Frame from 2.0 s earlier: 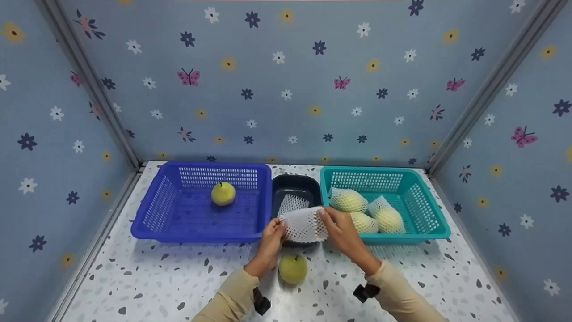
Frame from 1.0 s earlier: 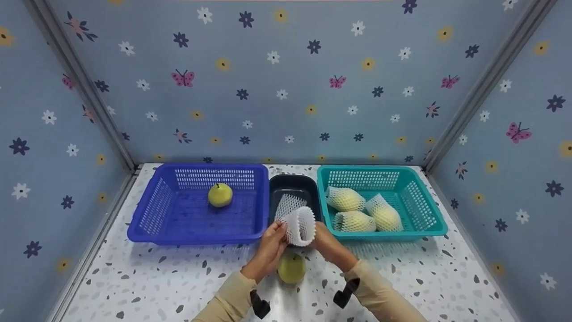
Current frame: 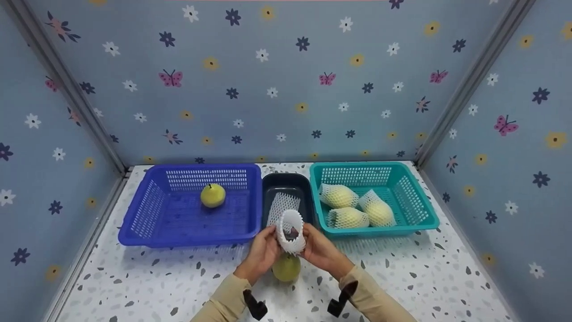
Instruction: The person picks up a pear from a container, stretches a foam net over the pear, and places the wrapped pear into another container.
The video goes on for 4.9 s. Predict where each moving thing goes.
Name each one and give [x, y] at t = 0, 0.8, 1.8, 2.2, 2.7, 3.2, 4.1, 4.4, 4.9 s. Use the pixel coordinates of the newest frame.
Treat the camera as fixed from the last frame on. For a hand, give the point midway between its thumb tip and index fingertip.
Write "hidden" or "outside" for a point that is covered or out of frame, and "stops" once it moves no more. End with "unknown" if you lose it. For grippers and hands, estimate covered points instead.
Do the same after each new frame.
white foam net: [290, 232] [291, 240] [289, 254] [289, 258] [288, 263] [288, 266] [286, 270] [287, 264] [287, 260]
left hand: [273, 219] [273, 227] [266, 240] [263, 243] [265, 249] [264, 252] [263, 253] [262, 251] [263, 247]
right hand: [289, 220] [292, 224] [291, 237] [290, 241] [289, 246] [292, 249] [291, 251] [291, 249] [290, 246]

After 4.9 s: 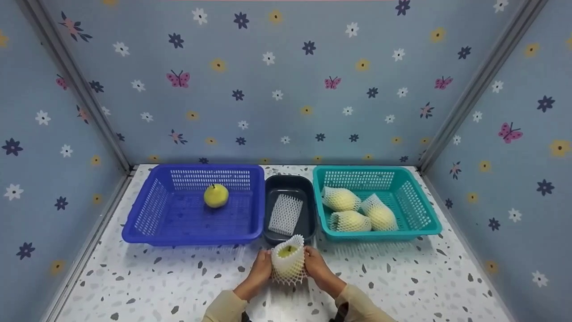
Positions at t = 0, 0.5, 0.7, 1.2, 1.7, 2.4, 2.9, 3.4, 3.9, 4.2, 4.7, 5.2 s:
yellow-green pear: [288, 260] [289, 260] [290, 259] [288, 260] [289, 258] [290, 256] [291, 253] [309, 223] [347, 190] [367, 180] [394, 179] [403, 193]
white foam net: [289, 262] [290, 261] [291, 260] [289, 261] [289, 260] [290, 257] [291, 253] [309, 222] [347, 188] [366, 177] [392, 176] [401, 190]
left hand: [264, 248] [267, 247] [269, 248] [272, 247] [276, 245] [277, 245] [277, 244] [269, 238] [244, 222] [238, 222] stops
right hand: [292, 247] [290, 245] [288, 245] [290, 245] [298, 234] [284, 253] [286, 250] [302, 219] [340, 188] [361, 179] [387, 175] [398, 190]

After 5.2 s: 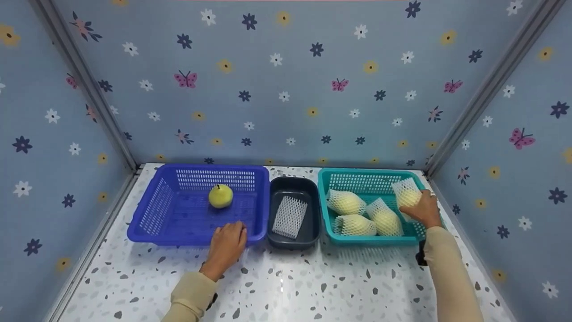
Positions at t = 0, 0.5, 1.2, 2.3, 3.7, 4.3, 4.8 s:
yellow-green pear: [409, 198] [409, 205] [404, 207] [401, 208] [406, 214] stops
white foam net: [408, 195] [407, 201] [402, 205] [399, 205] [405, 214] stops
left hand: [239, 225] [239, 226] [239, 227] [238, 227] [239, 227] [233, 213] [207, 186]
right hand: [404, 194] [404, 200] [402, 202] [398, 199] [331, 227] stops

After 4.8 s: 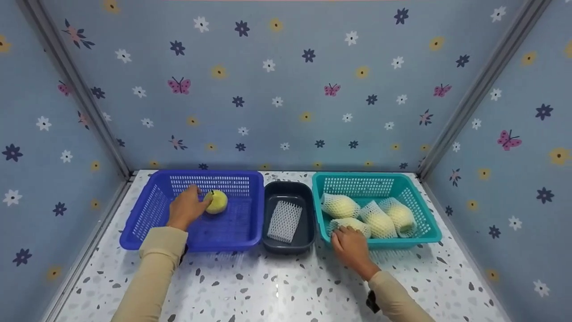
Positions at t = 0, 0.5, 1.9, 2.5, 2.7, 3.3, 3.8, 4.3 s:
yellow-green pear: [215, 202] [216, 202] [216, 201] [218, 194] [220, 191] [218, 192] [231, 203] [251, 215]
left hand: [201, 192] [204, 185] [212, 197] [213, 190] [214, 186] [211, 187] [225, 197] [245, 208]

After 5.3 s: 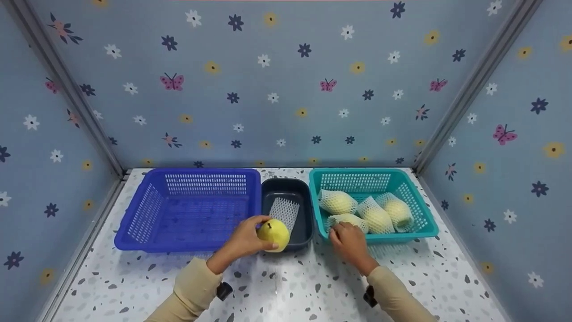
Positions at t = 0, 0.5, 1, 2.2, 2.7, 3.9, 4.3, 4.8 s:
yellow-green pear: [273, 235] [276, 239] [280, 241] [285, 247] [287, 257] [287, 270] stops
left hand: [268, 227] [272, 230] [276, 232] [279, 242] [281, 253] [280, 267] stops
right hand: [325, 227] [301, 222] [277, 237] [281, 243] [283, 252] [282, 266] stops

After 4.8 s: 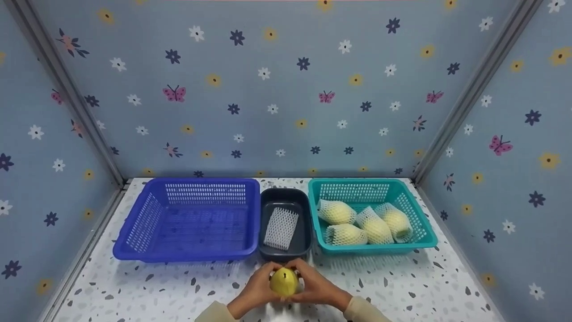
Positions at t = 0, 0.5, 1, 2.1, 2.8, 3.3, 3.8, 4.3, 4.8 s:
right hand: [280, 280] [284, 277] [279, 237] [281, 212] [282, 220] [286, 221] [287, 213] [287, 212] [287, 207]

